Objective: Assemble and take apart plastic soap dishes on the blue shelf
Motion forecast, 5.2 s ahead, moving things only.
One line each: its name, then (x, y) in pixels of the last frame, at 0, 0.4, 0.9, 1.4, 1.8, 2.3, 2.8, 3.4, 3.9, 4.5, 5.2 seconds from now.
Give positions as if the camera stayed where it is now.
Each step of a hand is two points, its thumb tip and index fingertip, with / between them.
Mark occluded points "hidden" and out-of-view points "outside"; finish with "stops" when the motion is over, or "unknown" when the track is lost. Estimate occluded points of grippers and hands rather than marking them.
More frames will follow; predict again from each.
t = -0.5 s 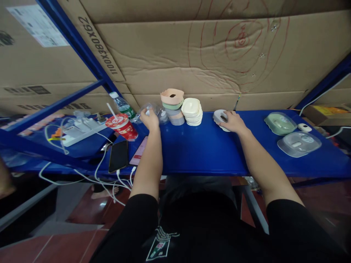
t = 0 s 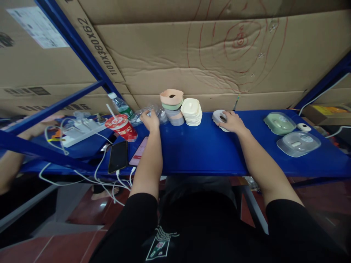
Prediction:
gray soap dish shell: (220, 117) (218, 111) (205, 111) (191, 103) stops
cream soap dish tray: hidden (224, 123) (224, 123) (219, 120) (220, 121) (218, 116) (211, 124) (216, 114) (210, 117) stops
green soap dish: (280, 125) (280, 125) (280, 125) (280, 125) (280, 125) (280, 125) (280, 125) (280, 125) (280, 125) (273, 123) (231, 121)
clear soap dish lid: (280, 121) (280, 121) (280, 121) (280, 121) (280, 121) (280, 121) (280, 121) (280, 121) (280, 121) (273, 120) (233, 107)
left hand: (152, 111)/(149, 111) (157, 105)/(156, 104) (210, 127)/(210, 123) (190, 111)/(191, 105) (195, 116)/(193, 107) (203, 125)/(203, 117) (200, 125)/(202, 117) (199, 123)/(200, 120) (202, 129)/(203, 126) stops
right hand: (217, 124)/(222, 113) (216, 116)/(221, 109) (218, 105)/(204, 109) (214, 118)/(217, 110) (215, 129)/(221, 114) (222, 109)/(224, 117) (216, 110)/(224, 120) (222, 113)/(223, 114) (213, 119)/(216, 117) (245, 117)/(256, 112) (230, 107)/(235, 106)

